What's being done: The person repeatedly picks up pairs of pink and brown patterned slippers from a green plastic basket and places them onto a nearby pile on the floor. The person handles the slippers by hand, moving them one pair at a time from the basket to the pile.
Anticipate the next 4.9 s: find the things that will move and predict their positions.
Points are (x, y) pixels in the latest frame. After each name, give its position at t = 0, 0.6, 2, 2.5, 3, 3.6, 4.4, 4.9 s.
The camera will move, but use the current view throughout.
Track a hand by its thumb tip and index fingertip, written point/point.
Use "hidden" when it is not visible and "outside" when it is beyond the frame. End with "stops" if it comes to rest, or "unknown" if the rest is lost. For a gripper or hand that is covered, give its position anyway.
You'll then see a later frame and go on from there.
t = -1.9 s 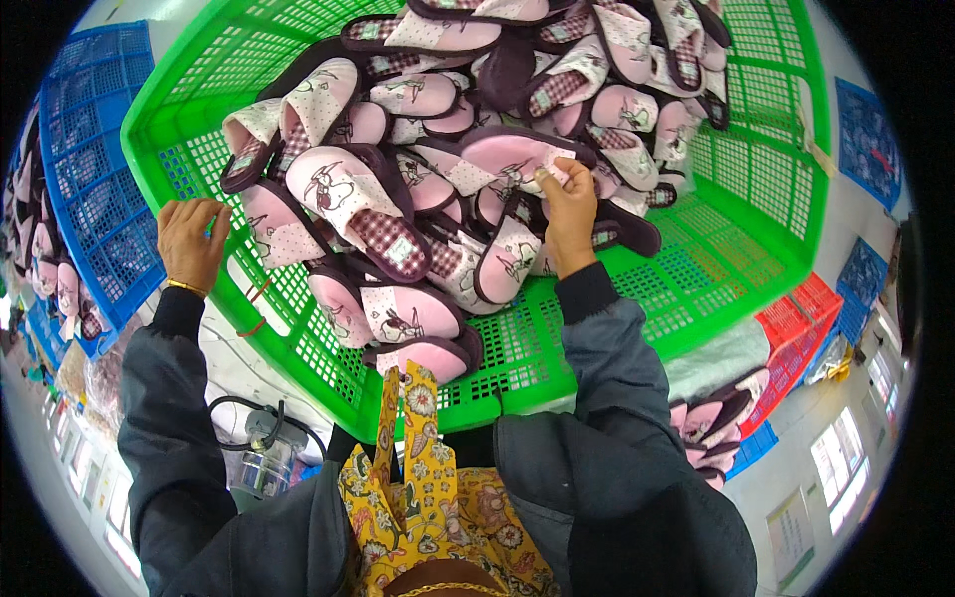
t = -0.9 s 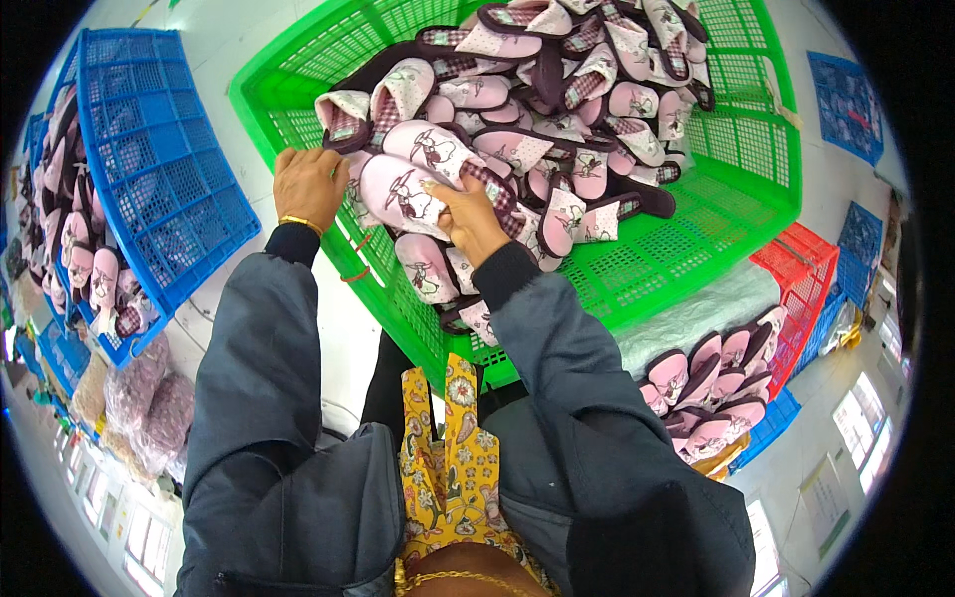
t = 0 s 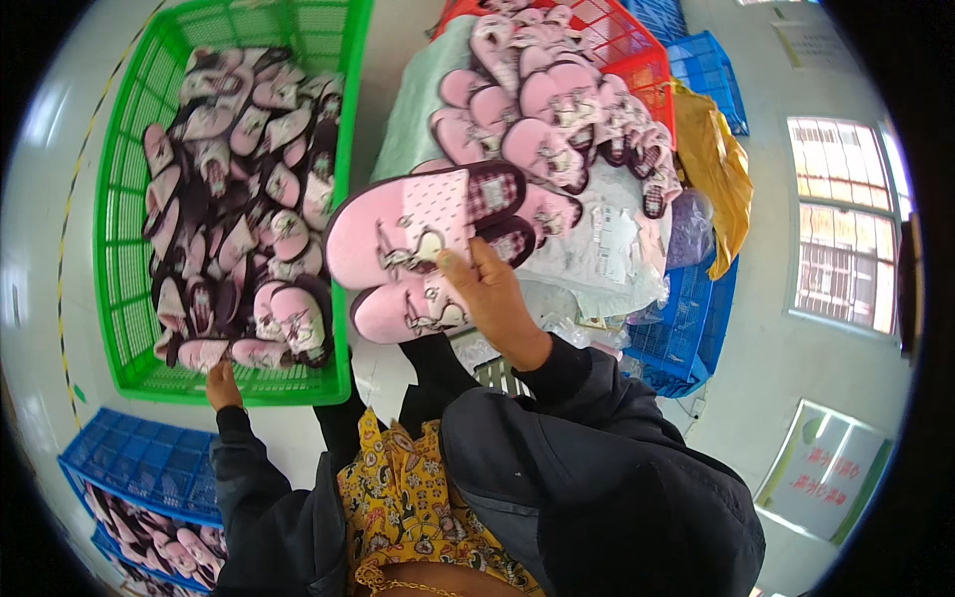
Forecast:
pink cartoon slipper with brown sole: (436, 296) (530, 207) (530, 207) hidden hidden hidden hidden hidden
pink cartoon slipper with brown sole: (422, 221) (525, 154) hidden hidden hidden hidden hidden hidden
pink cartoon slipper with brown sole: (543, 155) (604, 151) hidden hidden hidden hidden hidden hidden
pink cartoon slipper with brown sole: (237, 243) (237, 243) (237, 243) (254, 238) (228, 233) (174, 268) (164, 325) (157, 316)
left hand: (225, 364)/(224, 367) (266, 374)/(262, 375) (205, 365)/(204, 367) (191, 370)/(192, 377) (194, 370)/(194, 376) (194, 367)/(195, 374) (195, 371)/(181, 365) (200, 376)/(180, 361)
right hand: (444, 257)/(439, 252) (648, 147)/(628, 135) (263, 282)/(266, 281) (271, 246)/(273, 235) (245, 227)/(256, 224) (183, 266)/(186, 263) (195, 319)/(199, 311) (218, 260)/(221, 256)

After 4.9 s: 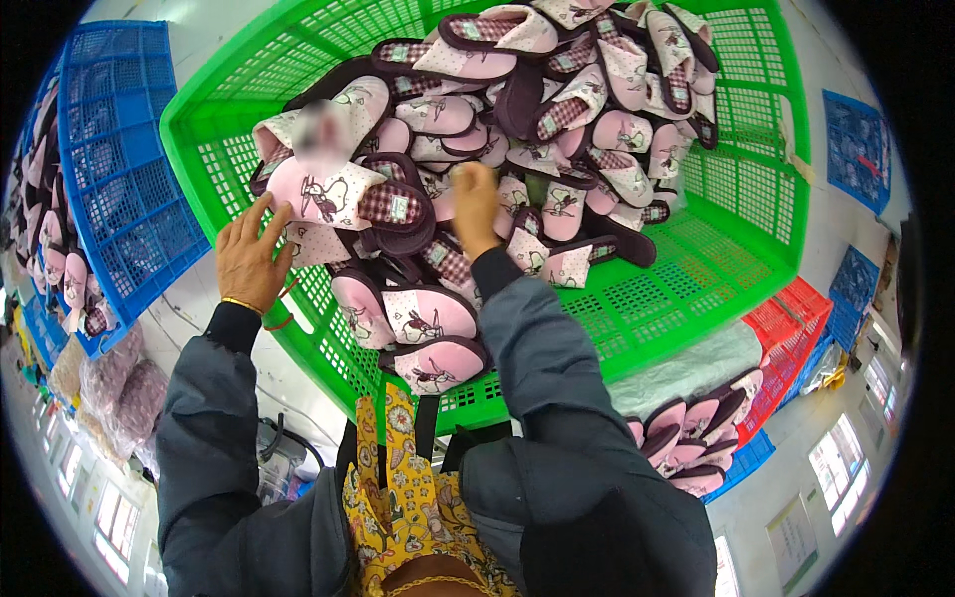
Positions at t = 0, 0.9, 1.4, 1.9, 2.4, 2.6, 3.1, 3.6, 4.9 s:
pink cartoon slipper with brown sole: (343, 196) (343, 196) (343, 196) (343, 196) (343, 196) (343, 196) (404, 154) (405, 157) (655, 545)
pink cartoon slipper with brown sole: hidden (465, 186) (499, 180) (501, 247) (394, 195) (433, 206) (449, 198) (426, 206) (629, 560)
left hand: (285, 246)/(287, 206) (278, 248)/(280, 209) (284, 242)/(286, 205) (292, 238)/(292, 202) (289, 239)/(287, 214) (291, 237)/(289, 214) (290, 238)/(288, 217) (288, 238)/(287, 220) (372, 341)/(371, 322)
right hand: (456, 170)/(462, 168) (466, 151)/(467, 142) (522, 200)/(527, 197) (550, 214)/(545, 198) (398, 206)/(409, 165) (433, 212)/(456, 184) (441, 177)/(471, 143) (425, 168)/(436, 144) (637, 557)/(638, 550)

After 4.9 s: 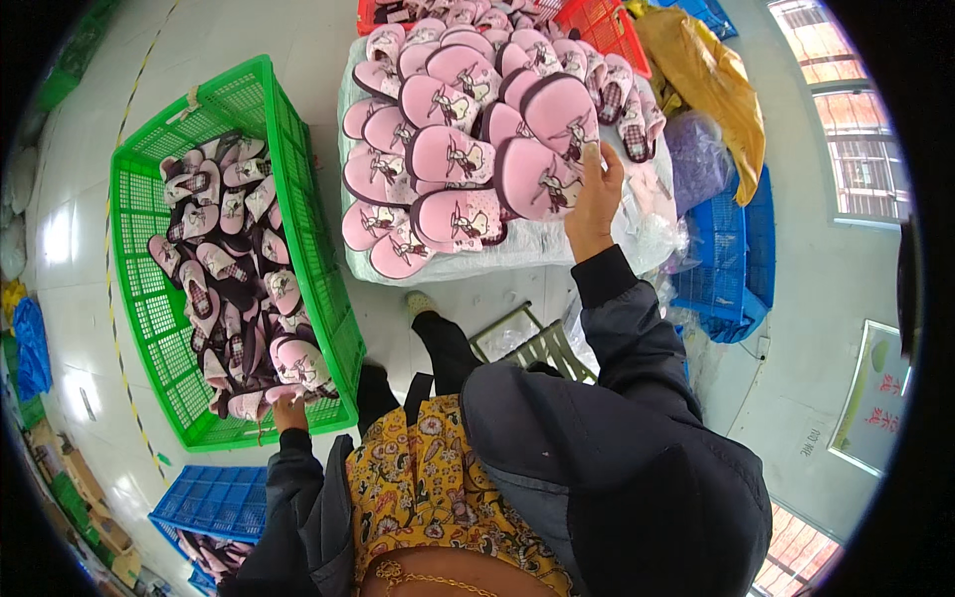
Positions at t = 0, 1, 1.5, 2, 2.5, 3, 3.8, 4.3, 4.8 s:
pink cartoon slipper with brown sole: (564, 122) (527, 185) stops
pink cartoon slipper with brown sole: (540, 181) (526, 227) stops
pink cartoon slipper with brown sole: hidden hidden hidden (231, 323) (231, 323) (231, 323) (237, 320) (230, 315) (247, 279)
left hand: (299, 399)/(292, 395) (317, 410)/(313, 408) (262, 410)/(257, 407) (240, 419)/(236, 420) stops
right hand: (592, 150)/(595, 146) (576, 258)/(570, 262) (351, 344)/(359, 354) (245, 294)/(249, 296) (227, 275)/(232, 274) (229, 246)/(233, 248) (243, 327)/(243, 331) (249, 324)/(245, 318) (252, 278)/(257, 264)

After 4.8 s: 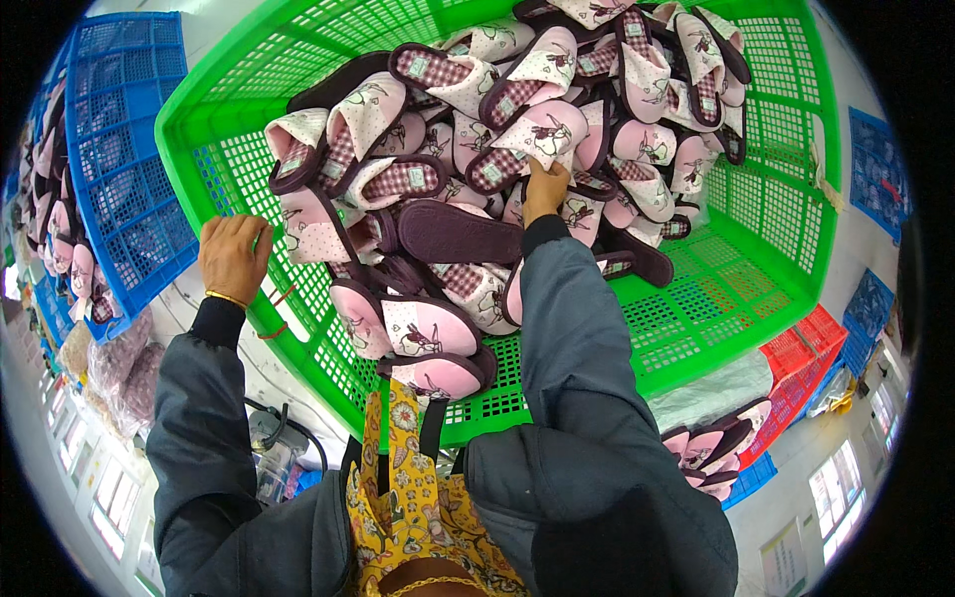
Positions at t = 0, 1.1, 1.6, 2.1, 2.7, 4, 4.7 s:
pink cartoon slipper with brown sole: hidden (406, 425) (482, 561) (661, 520) (668, 466) hidden hidden
pink cartoon slipper with brown sole: (530, 145) (501, 461) (586, 591) (647, 569) (672, 506) hidden hidden
pink cartoon slipper with brown sole: hidden hidden hidden hidden hidden (501, 192) (491, 172)
left hand: (267, 228)/(262, 228) (391, 360)/(439, 318) outside/(576, 554) (635, 593)/(635, 560) (562, 515)/(549, 486) (273, 217)/(266, 209) (264, 216)/(256, 216)
right hand: (533, 159)/(551, 161) (455, 508)/(468, 498) outside (641, 568)/(649, 569) (661, 503)/(666, 510) (501, 271)/(506, 260) (490, 182)/(503, 181)

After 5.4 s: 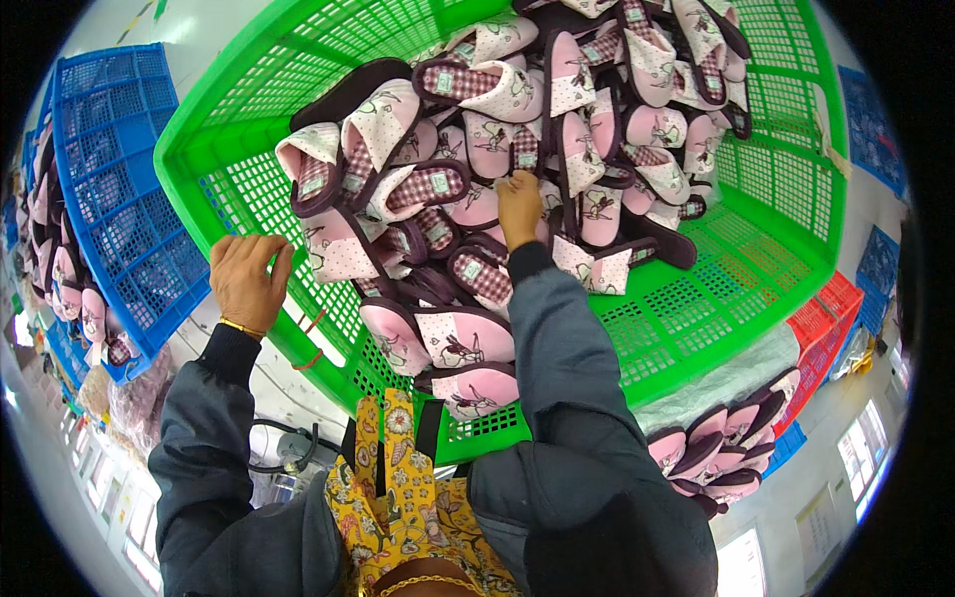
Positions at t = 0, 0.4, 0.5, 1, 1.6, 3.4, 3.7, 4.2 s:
pink cartoon slipper with brown sole: (500, 146) (503, 141) (509, 136) (529, 171) (499, 162) (704, 567) (681, 558) (680, 484)
pink cartoon slipper with brown sole: (580, 157) (580, 157) (580, 157) (580, 157) (578, 163) (677, 558) (680, 541) (683, 451)
left hand: (289, 247)/(281, 247) (283, 248)/(277, 248) (282, 247)/(277, 247) (281, 246)/(276, 246) (322, 232)/(320, 217) (530, 506)/(536, 499) (531, 481)/(528, 474) (561, 503)/(551, 495)
right hand: (500, 182)/(522, 175) (490, 159)/(497, 143) (497, 161)/(500, 151) (574, 196)/(564, 182) (572, 170)/(592, 159) (663, 574)/(674, 578) (667, 544)/(674, 550) (667, 487)/(672, 489)

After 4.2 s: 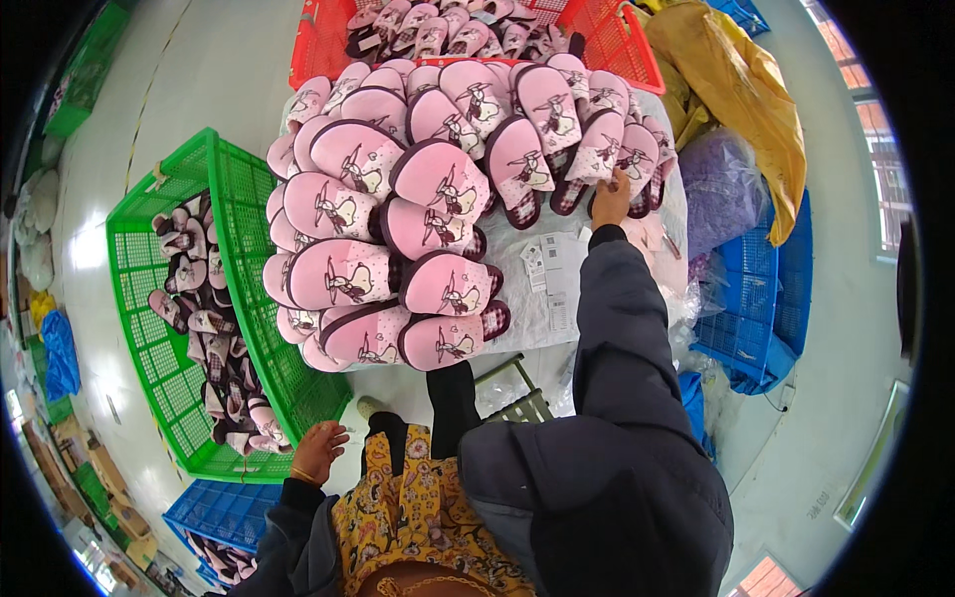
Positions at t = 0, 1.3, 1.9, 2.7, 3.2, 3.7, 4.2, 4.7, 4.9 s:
pink cartoon slipper with brown sole: hidden (172, 360) (219, 301) (226, 345) (234, 339) (231, 336) (200, 355) (203, 348) (208, 349)
pink cartoon slipper with brown sole: (236, 402) (236, 402) (236, 402) (236, 402) (236, 402) (237, 401) (246, 383) (261, 362) (255, 364)
left hand: (324, 425)/(335, 425) (247, 461)/(247, 463) (238, 459)/(238, 463) (237, 457)/(238, 462) (238, 457)/(238, 461) (235, 424)/(232, 419) (242, 402)/(242, 401) (255, 369)/(255, 366) (252, 379)/(248, 368)
right hand: (600, 181)/(612, 169) (224, 372)/(226, 366) (242, 294)/(236, 275) (231, 311)/(236, 305) (248, 319)/(243, 305) (244, 307)/(239, 301) (225, 323)/(218, 320) stops

